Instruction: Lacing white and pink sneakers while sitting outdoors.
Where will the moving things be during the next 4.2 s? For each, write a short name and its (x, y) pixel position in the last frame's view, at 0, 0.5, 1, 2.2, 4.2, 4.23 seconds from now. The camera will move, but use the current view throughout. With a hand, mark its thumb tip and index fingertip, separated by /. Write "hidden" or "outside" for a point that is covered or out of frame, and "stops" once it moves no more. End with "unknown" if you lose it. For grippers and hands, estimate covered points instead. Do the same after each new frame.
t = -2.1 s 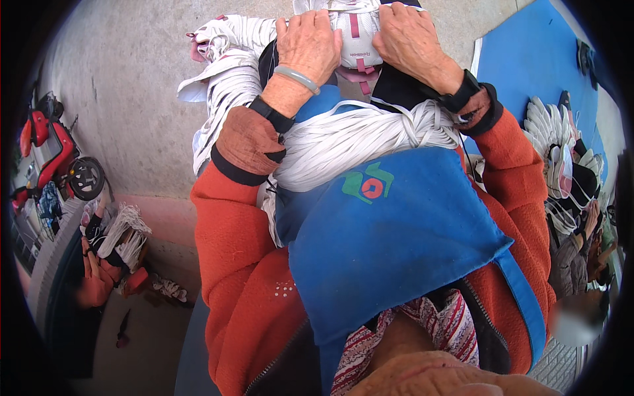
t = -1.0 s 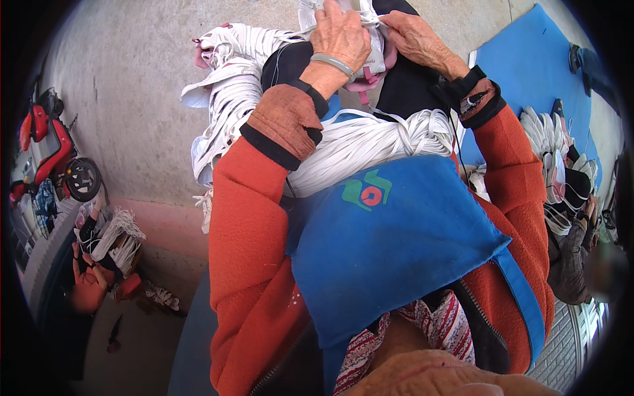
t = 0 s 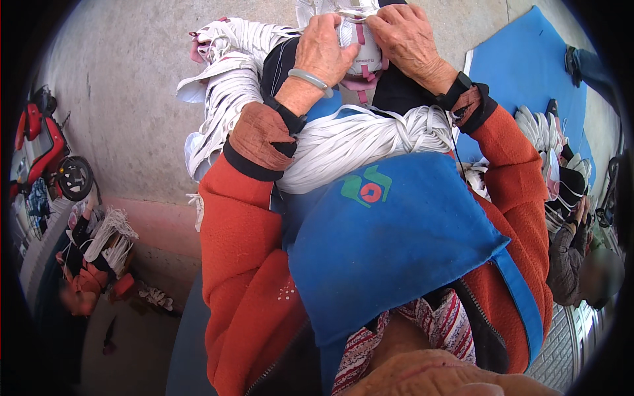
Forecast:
white and pink sneaker: (361, 42) (355, 24) (363, 48) (374, 31) stops
white flat shoelace: (355, 13) (351, 19) (351, 23) (431, 62) (352, 67) (346, 68)
left hand: (354, 40)/(338, 19) (344, 39)/(333, 20) (346, 30)/(343, 18) (475, 221)/(464, 212) (355, 32)/(351, 35) (363, 37)/(358, 42)
right hand: (380, 32)/(382, 25) (353, 63)/(354, 57) (358, 31)/(361, 22) (440, 78)/(429, 98) (349, 106)/(355, 107) (342, 109)/(350, 107)

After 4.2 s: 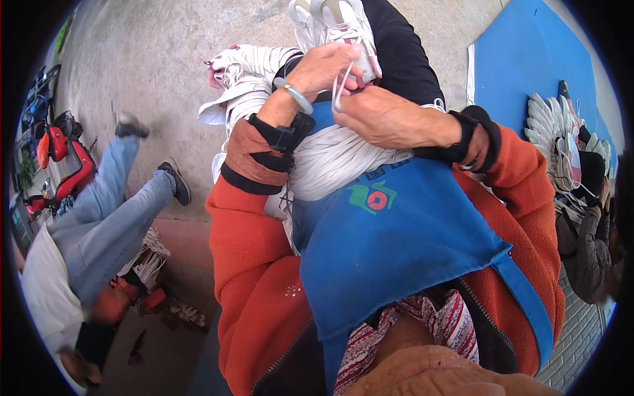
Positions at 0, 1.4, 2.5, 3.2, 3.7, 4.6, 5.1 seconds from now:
white flat shoelace: (343, 81) (341, 42) (353, 42) stops
left hand: (355, 50)/(353, 55) (124, 196)/(127, 195) (329, 50)/(320, 50) (322, 56)/(320, 56) (318, 55)/(316, 56) (324, 46)/(324, 54) (327, 47)/(321, 47)
right hand: (342, 121)/(351, 118) (436, 54)/(422, 40) (410, 68)/(409, 65) (409, 76)/(402, 69) (403, 68)/(400, 62) (384, 43)/(384, 43) (373, 38)/(375, 34)

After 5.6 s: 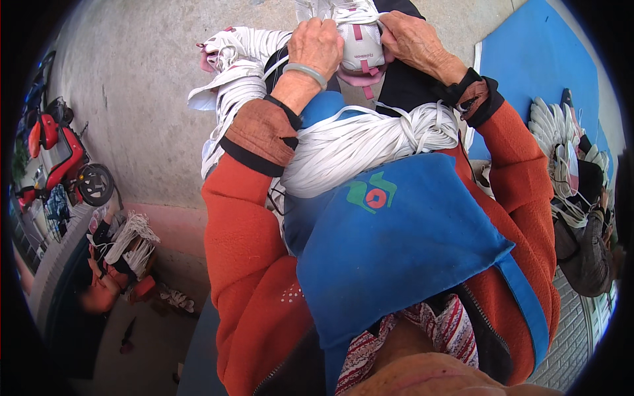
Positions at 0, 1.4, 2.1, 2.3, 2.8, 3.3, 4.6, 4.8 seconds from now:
white flat shoelace: (357, 17) (429, 105) (433, 126) (375, 91) (365, 61) (365, 59) (357, 71) (368, 75)
left hand: (337, 33)/(332, 27) (360, 16)/(399, 33) (422, 207)/(414, 204) (356, 44)/(367, 50) (360, 72)/(363, 89) (366, 81)/(359, 103) (358, 108)/(340, 134) (391, 123)/(365, 144)
right hand: (382, 29)/(384, 21) (512, 315)/(512, 292) (410, 91)/(397, 111) (368, 151)/(375, 143) (377, 45)/(380, 40) (392, 29)/(393, 25) (382, 19)/(389, 24) (382, 30)/(391, 28)

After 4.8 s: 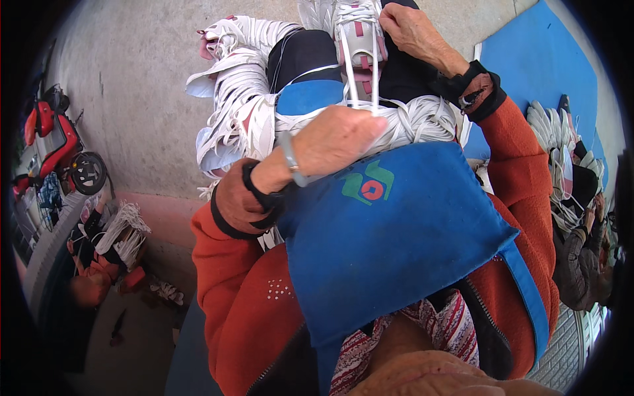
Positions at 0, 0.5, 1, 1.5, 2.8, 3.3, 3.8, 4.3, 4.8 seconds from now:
white flat shoelace: (369, 69) (374, 75) (380, 80) (378, 78) (371, 44) (358, 60) (374, 48) (375, 53) (351, 24)
left hand: (391, 119)/(363, 138) (409, 129)/(374, 147) (423, 147)/(382, 157) (412, 142)/(373, 156) (336, 17)/(334, 14) (367, 38)/(360, 49) (382, 58)/(382, 82) (384, 73)/(374, 99) (140, 94)/(143, 99)
right hand: (386, 26)/(394, 25) (376, 24)/(381, 20) (392, 20)/(398, 25) (379, 20)/(388, 20) (389, 57)/(384, 68) (355, 82)/(361, 71) (376, 30)/(361, 40) (372, 32)/(349, 48) (429, 25)/(430, 35)

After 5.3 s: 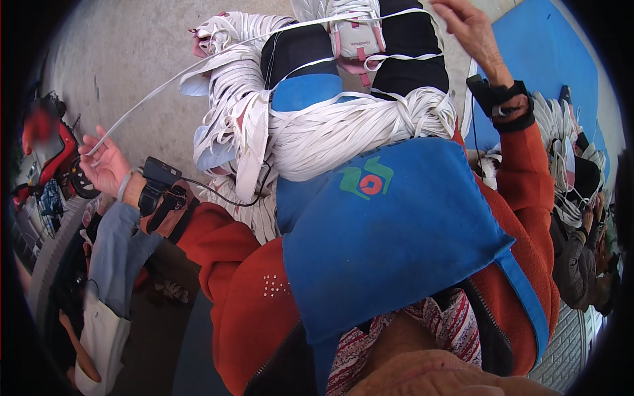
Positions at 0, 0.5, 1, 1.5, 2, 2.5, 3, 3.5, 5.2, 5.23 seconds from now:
white and pink sneaker: (357, 30) (357, 30) (357, 30) (357, 30) (357, 30) (357, 30) (357, 30) (357, 30) (374, 21) (374, 20)
white flat shoelace: (342, 18) (350, 15) (357, 17) (361, 17) (359, 18) (380, 23) (368, 18) (369, 19) (353, 15) (353, 14)
left hand: (82, 164)/(85, 158) (77, 157)/(69, 154) (325, 31)/(326, 33) (323, 22)/(318, 22) (325, 19)/(321, 20) (340, 20)/(336, 20) (346, 24)/(335, 21) (343, 33)/(337, 28) (365, 47)/(360, 43) (366, 48)/(360, 45)
right hand: (437, 10)/(435, 9) (421, 28)/(418, 19) (445, 32)/(431, 19) (408, 58)/(405, 49) (440, 47)/(437, 38) (412, 52)/(398, 46) (399, 38)/(399, 39) (399, 33)/(404, 33) (381, 20)/(381, 13) (380, 19)/(381, 13)

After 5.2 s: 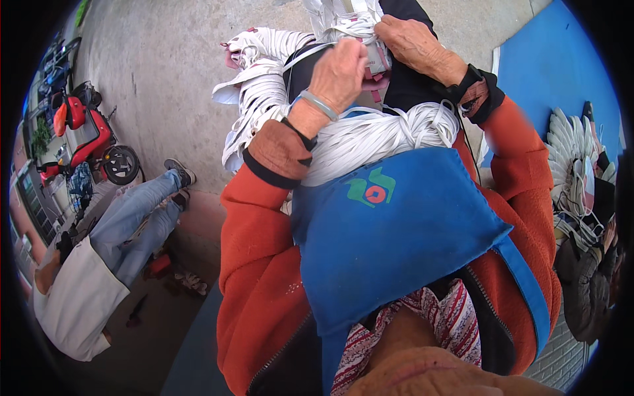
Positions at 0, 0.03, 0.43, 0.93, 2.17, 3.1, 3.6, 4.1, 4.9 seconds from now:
white and pink sneaker: (367, 38) (366, 37) (365, 49) (371, 38) (356, 39) (357, 37) (359, 81) (355, 88) (355, 88)
white flat shoelace: (355, 33) (354, 32) (360, 42) (376, 32) (360, 27) (361, 21) (352, 27) (361, 22) (370, 47)
left hand: (366, 62)/(361, 59) (367, 64)/(362, 61) (360, 59)/(363, 56) (357, 54)/(364, 49) (354, 46)/(355, 42) (357, 41)/(359, 36) (365, 39)/(365, 38) (356, 33)/(355, 21) (353, 37)/(364, 55)
right hand: (382, 35)/(383, 28) (382, 35)/(383, 28) (383, 42)/(386, 37) (396, 50)/(396, 47) (388, 39)/(387, 32) (381, 34)/(380, 30) (356, 41)/(361, 44) (366, 20)/(356, 17) (399, 38)/(392, 45)

